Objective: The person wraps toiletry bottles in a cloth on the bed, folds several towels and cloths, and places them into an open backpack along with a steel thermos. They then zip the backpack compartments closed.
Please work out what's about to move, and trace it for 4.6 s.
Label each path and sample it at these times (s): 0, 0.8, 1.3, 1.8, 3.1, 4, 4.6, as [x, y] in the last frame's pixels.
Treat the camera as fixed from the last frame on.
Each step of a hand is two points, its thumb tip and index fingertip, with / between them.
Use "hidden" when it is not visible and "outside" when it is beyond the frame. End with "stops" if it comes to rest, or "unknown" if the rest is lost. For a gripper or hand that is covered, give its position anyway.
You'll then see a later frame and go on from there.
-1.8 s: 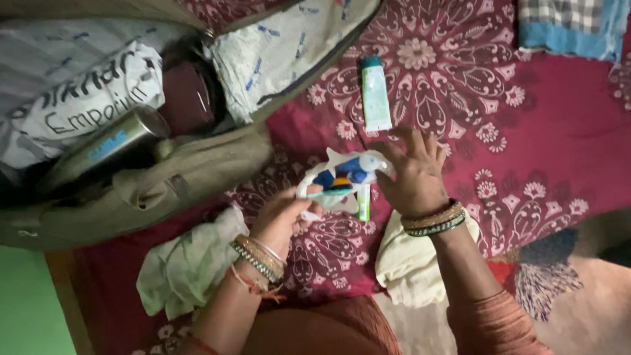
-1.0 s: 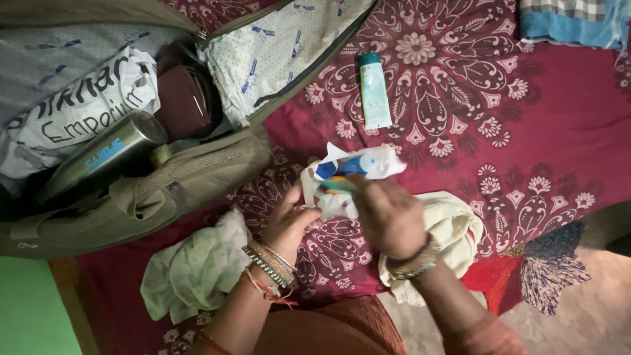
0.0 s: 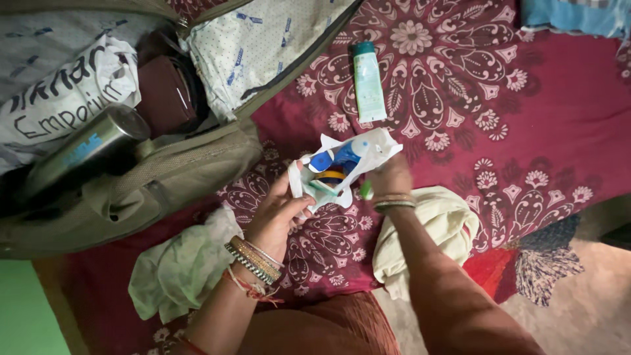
white carry bag: [342, 170] [330, 164] [330, 164] [333, 147] [325, 157] [328, 148] [333, 156]
small bottle with lime green cap: [367, 189] [326, 184] [318, 174] [317, 162] [313, 165] [310, 165] [312, 172]
green face wash tube: [368, 83] [368, 83] [368, 83] [366, 74] [410, 68] [375, 181] [325, 186]
left hand: [307, 198]/[304, 163] [305, 199]/[294, 162] [309, 202]/[297, 160] [311, 200]/[297, 160] [297, 205]/[291, 169] [318, 204]/[299, 156] [314, 203]/[303, 166]
right hand: [369, 167]/[375, 156] [319, 191]/[341, 169] [365, 109]/[372, 109] [366, 100]/[368, 97] [415, 118]/[415, 104] [424, 188]/[424, 177] [345, 167]/[346, 163]

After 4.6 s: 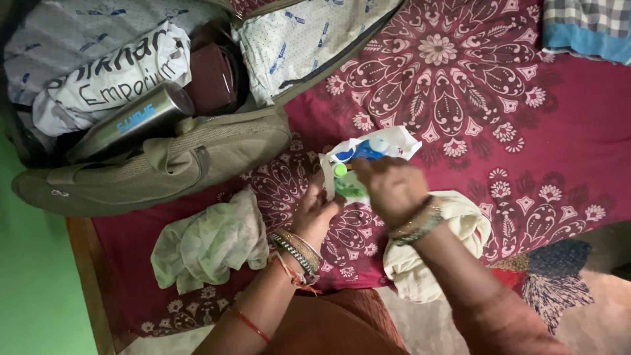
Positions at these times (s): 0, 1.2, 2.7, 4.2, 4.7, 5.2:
white carry bag: [363, 158] [339, 184] [252, 188] [275, 71] [204, 145] [191, 118]
olive green backpack: [150, 106] [150, 106] [150, 106] [113, 135] [85, 141] [98, 124]
left hand: [339, 201]/[332, 164] [337, 201]/[331, 172] [260, 236]/[257, 228] [220, 215]/[210, 205] [195, 202]/[195, 191] [195, 152]/[186, 112]
right hand: [373, 170]/[374, 166] [354, 202]/[343, 168] [268, 188]/[269, 178] [343, 102]/[341, 92] [198, 125]/[201, 124] [190, 83]/[173, 71]

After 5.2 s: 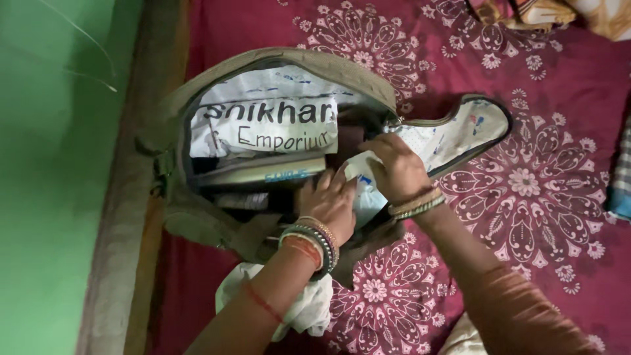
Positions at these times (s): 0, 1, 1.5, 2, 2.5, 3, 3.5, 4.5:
white carry bag: [365, 187] [376, 179] stops
olive green backpack: [278, 158] [287, 156] [342, 85] stops
checked towel with blue border: [621, 177] [621, 177] [621, 177] [621, 177] [621, 177] outside [596, 182] [605, 215]
left hand: [348, 213]/[352, 178] [309, 232]/[282, 243] [391, 241]/[396, 225] [521, 299]/[543, 278] [562, 217]/[589, 192] [601, 189]/[610, 152] [547, 142]/[521, 125] outside
right hand: [374, 161]/[367, 147] [326, 241]/[339, 236] [406, 242]/[407, 226] [545, 293]/[545, 285] [611, 220]/[626, 204] outside outside outside

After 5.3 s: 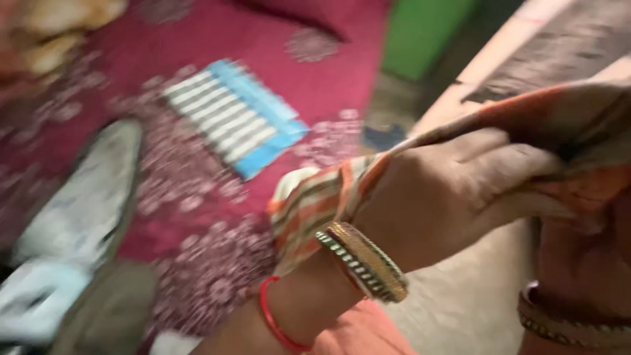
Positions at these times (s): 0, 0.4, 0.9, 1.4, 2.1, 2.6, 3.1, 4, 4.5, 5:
orange plaid towel: [414, 158] [620, 340] outside outside outside outside outside [561, 341] outside [591, 299]
left hand: [530, 203]/[519, 179] outside outside outside [560, 249]/[557, 239] [548, 230]/[537, 219] [534, 147]/[543, 143] outside outside outside
right hand: [537, 162]/[527, 149] outside outside outside outside outside outside [618, 352]/[613, 341] outside outside

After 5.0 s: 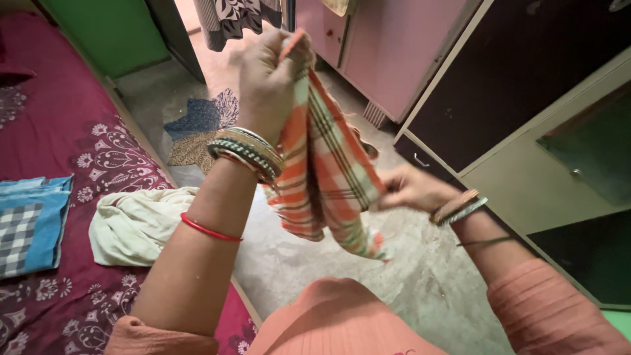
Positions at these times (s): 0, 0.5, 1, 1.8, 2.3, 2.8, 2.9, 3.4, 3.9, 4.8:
orange plaid towel: [323, 163] [347, 194] [345, 192] [354, 191] [339, 199] [351, 202] [348, 206] [381, 152] [369, 157] [384, 166]
left hand: [301, 46]/[309, 49] [319, 87]/[321, 66] [339, 119]/[339, 123] [304, 167]/[298, 156] [342, 144]/[357, 147] [360, 155]/[360, 157] [360, 158]/[356, 152] [322, 202]/[325, 207] [340, 197]/[338, 172] [370, 193]/[370, 183]
right hand: [377, 206]/[364, 196] [389, 136]/[380, 128] [405, 160]/[391, 153] [392, 117]/[387, 121] [346, 141]/[348, 132] [368, 124]/[363, 126] [379, 107]/[375, 114] outside [394, 45]/[385, 45] [470, 47]/[466, 43]

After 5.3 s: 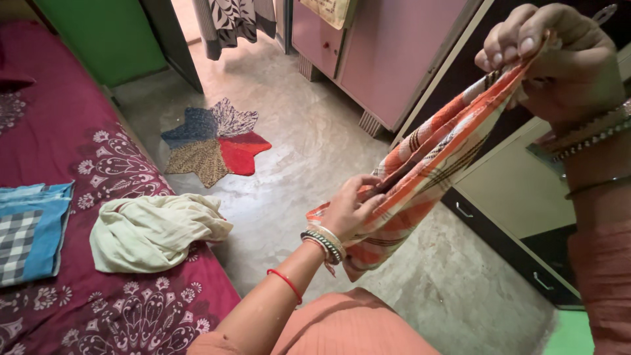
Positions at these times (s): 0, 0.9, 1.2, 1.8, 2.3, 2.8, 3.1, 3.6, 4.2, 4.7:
orange plaid towel: [419, 173] [434, 156] [431, 152] [402, 162] [360, 208] [407, 176] [410, 165] [378, 170] [342, 222] [371, 168]
left hand: [379, 196]/[375, 185] [375, 197]/[366, 178] [381, 204]/[374, 181] [335, 133]/[334, 131] [384, 124]/[379, 120] [313, 205]/[300, 194] [300, 173]/[288, 165] [273, 123]/[261, 116] [358, 138]/[369, 141] [341, 188]/[358, 171]
right hand: [526, 55]/[534, 62] [543, 31]/[545, 49] [557, 26]/[550, 40] [543, 65]/[534, 66] [376, 140]/[369, 130] [505, 54]/[500, 60] [503, 74]/[500, 77] [489, 73]/[489, 81] [358, 126]/[366, 113] [418, 116]/[405, 103]

